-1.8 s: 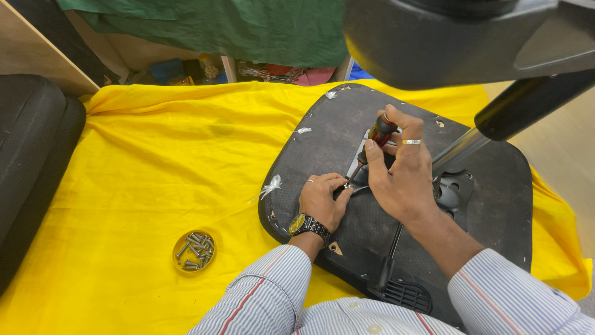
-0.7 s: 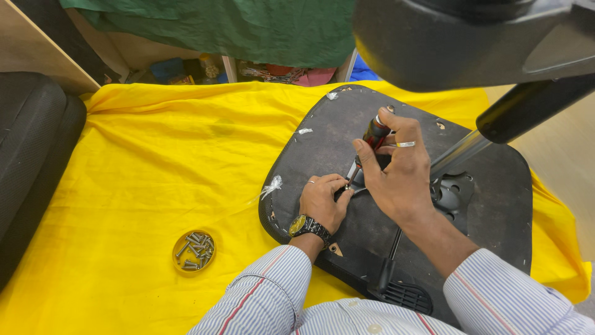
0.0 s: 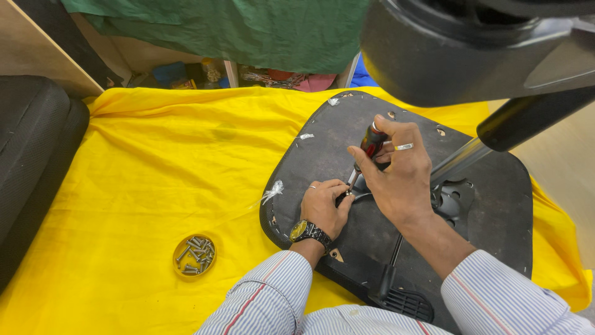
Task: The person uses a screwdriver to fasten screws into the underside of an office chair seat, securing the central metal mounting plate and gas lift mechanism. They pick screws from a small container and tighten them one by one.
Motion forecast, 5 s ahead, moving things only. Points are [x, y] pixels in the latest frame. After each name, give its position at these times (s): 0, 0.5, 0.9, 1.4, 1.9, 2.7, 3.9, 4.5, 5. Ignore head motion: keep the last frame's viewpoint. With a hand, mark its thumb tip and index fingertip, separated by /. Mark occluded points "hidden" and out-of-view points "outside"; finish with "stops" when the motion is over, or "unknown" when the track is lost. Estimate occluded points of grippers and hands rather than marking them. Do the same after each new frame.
red and black screwdriver: [368, 149] [373, 145] [370, 150] [372, 148] [371, 148] [380, 155] [377, 150] [377, 151] [373, 152]
right hand: [355, 153]/[380, 123] [362, 147]/[385, 117] [358, 152]/[384, 123] [361, 151]/[385, 120] [362, 151]/[383, 118] [372, 159]/[395, 128] [369, 158]/[393, 121] [369, 159]/[387, 125] [368, 159]/[379, 124]

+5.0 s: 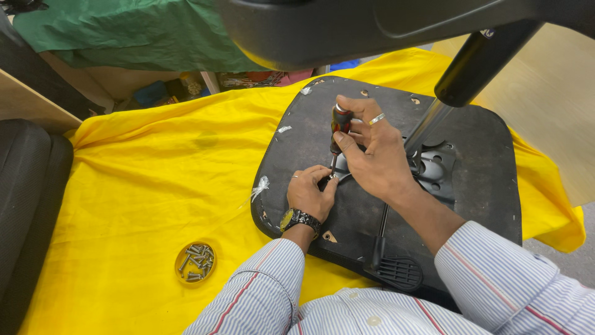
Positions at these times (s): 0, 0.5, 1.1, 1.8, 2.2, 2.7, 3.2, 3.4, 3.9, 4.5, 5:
right hand: [336, 137]/[340, 102] [349, 133]/[352, 98] [347, 141]/[361, 108] [350, 137]/[361, 105] [352, 139]/[362, 108] [349, 141]/[365, 110] [345, 148]/[356, 110] [341, 147]/[355, 110] [347, 142]/[359, 105] stops

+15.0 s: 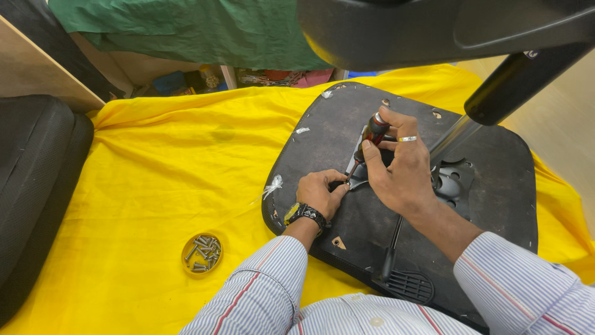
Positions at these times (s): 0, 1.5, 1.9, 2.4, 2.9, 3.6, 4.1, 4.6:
right hand: [366, 142]/[383, 111] [357, 144]/[377, 116] [358, 145]/[375, 115] [358, 147]/[374, 114] [361, 144]/[374, 110] [358, 141]/[370, 107] [358, 143]/[376, 110] [356, 143]/[374, 110]

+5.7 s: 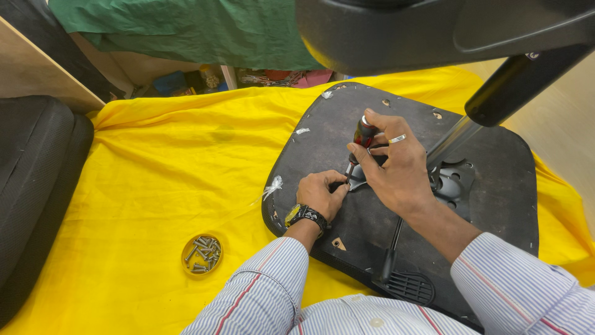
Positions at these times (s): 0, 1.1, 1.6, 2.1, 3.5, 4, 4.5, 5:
red and black screwdriver: [362, 139] [361, 140] [372, 138] [380, 136] [371, 142] [373, 140] [362, 144] [362, 136]
left hand: [346, 186]/[345, 179] [347, 186]/[346, 179] [347, 186]/[346, 179] [347, 186]/[346, 179] [346, 186]/[346, 178] [346, 187]/[344, 179] [344, 186]/[344, 181] [358, 191]/[348, 178]
right hand: [356, 148]/[371, 114] [352, 145]/[369, 116] [362, 139]/[383, 117] [375, 140]/[398, 112] [362, 141]/[381, 115] [367, 141]/[388, 115] [354, 143]/[371, 118] [354, 140]/[378, 106]

